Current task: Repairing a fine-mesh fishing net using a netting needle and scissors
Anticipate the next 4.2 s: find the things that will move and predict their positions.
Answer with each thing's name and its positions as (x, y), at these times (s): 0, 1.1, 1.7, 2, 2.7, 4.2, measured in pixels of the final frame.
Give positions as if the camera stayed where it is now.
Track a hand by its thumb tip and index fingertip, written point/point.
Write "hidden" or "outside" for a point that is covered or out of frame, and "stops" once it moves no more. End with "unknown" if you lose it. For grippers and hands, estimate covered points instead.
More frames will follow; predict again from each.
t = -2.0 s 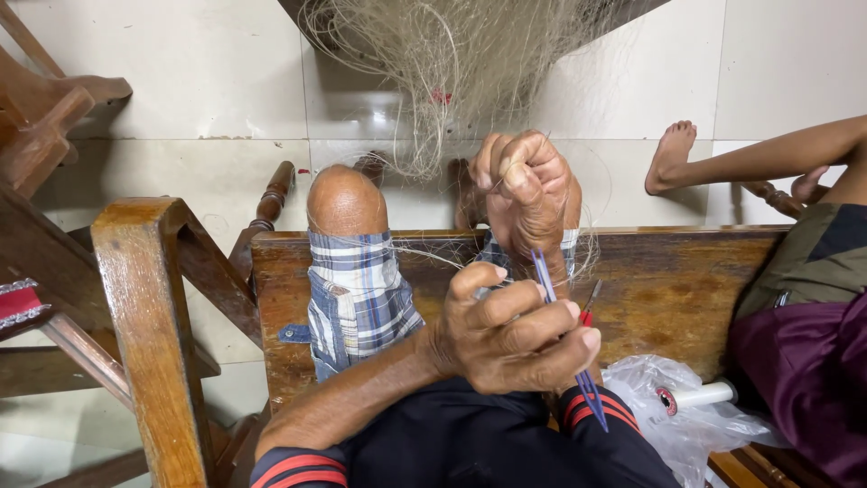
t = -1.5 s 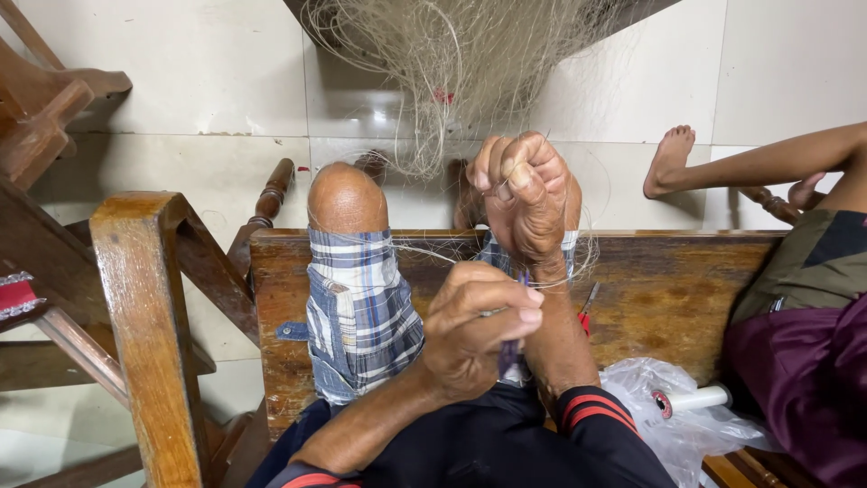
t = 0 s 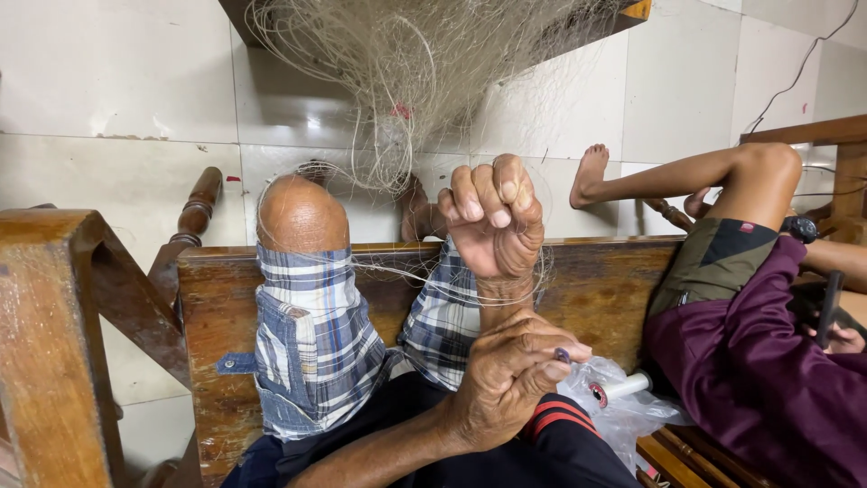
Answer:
purple netting needle: (561, 355) (450, 275) (459, 226) (467, 209) (490, 196) (434, 210)
fine-mesh fishing net: (423, 61) (453, 67) (460, 74) (453, 73) (449, 71) (444, 68)
left hand: (564, 367)/(585, 352) (452, 274)/(469, 258) (452, 229)/(460, 216) (460, 216)/(476, 191) (494, 208)/(500, 179) (429, 217)/(429, 205)
right hand: (515, 200)/(511, 203) (508, 199)/(503, 204) (498, 203)/(495, 208) (492, 203)/(490, 207) (483, 194)/(479, 196) (480, 205)/(479, 209)

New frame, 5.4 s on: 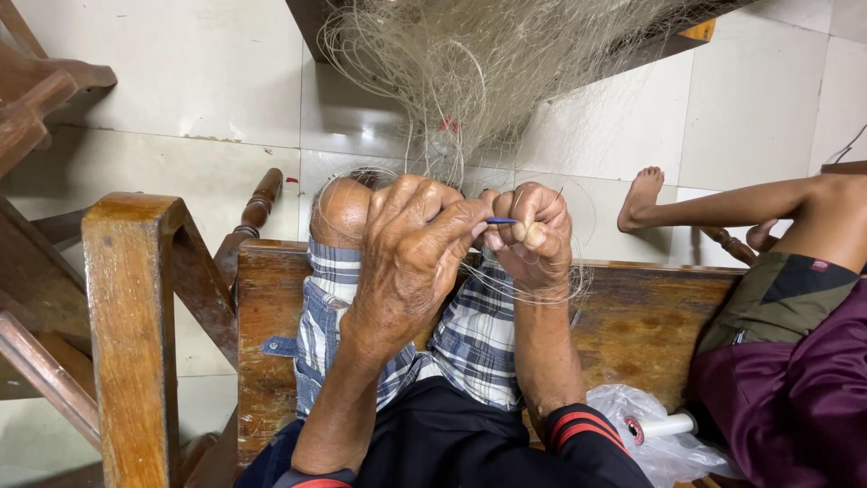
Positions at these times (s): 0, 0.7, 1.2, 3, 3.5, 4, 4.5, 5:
purple netting needle: (490, 221) (493, 224) (509, 278) hidden outside (199, 438) (214, 418) (236, 418)
fine-mesh fishing net: (474, 70) (479, 76) (483, 76) (497, 73) stops
left hand: (483, 221)/(492, 216) (493, 227)/(513, 196) (504, 274)/(521, 265) unknown
right hand: (529, 236)/(523, 233) (517, 228)/(518, 228) (511, 219)/(509, 219) (505, 210)/(502, 217) (500, 210)/(502, 216) (502, 206)/(505, 213) (511, 208)/(510, 217) (515, 203)/(512, 210)

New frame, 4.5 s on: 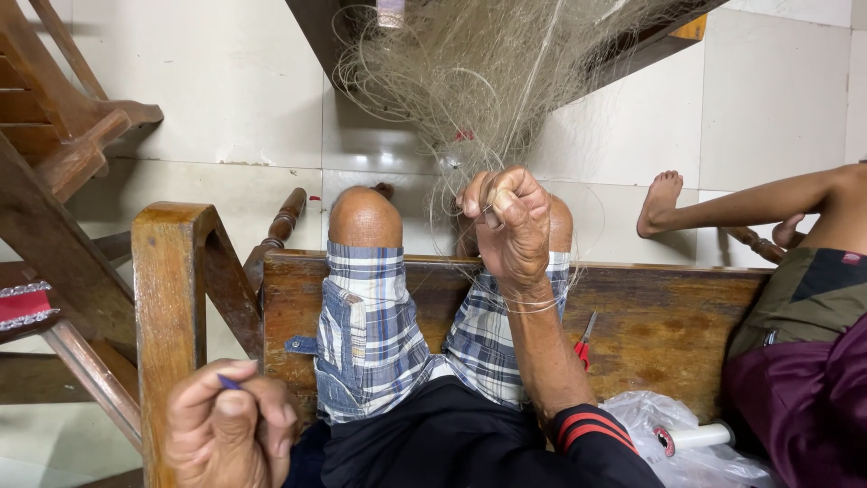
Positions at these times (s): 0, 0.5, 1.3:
purple netting needle: (233, 386) (251, 383) (327, 379)
left hand: (235, 402)/(244, 372) (244, 391)/(257, 358) (312, 376)/(340, 368)
right hand: (502, 198)/(504, 208) (506, 194)/(506, 201) (542, 207)/(495, 186)

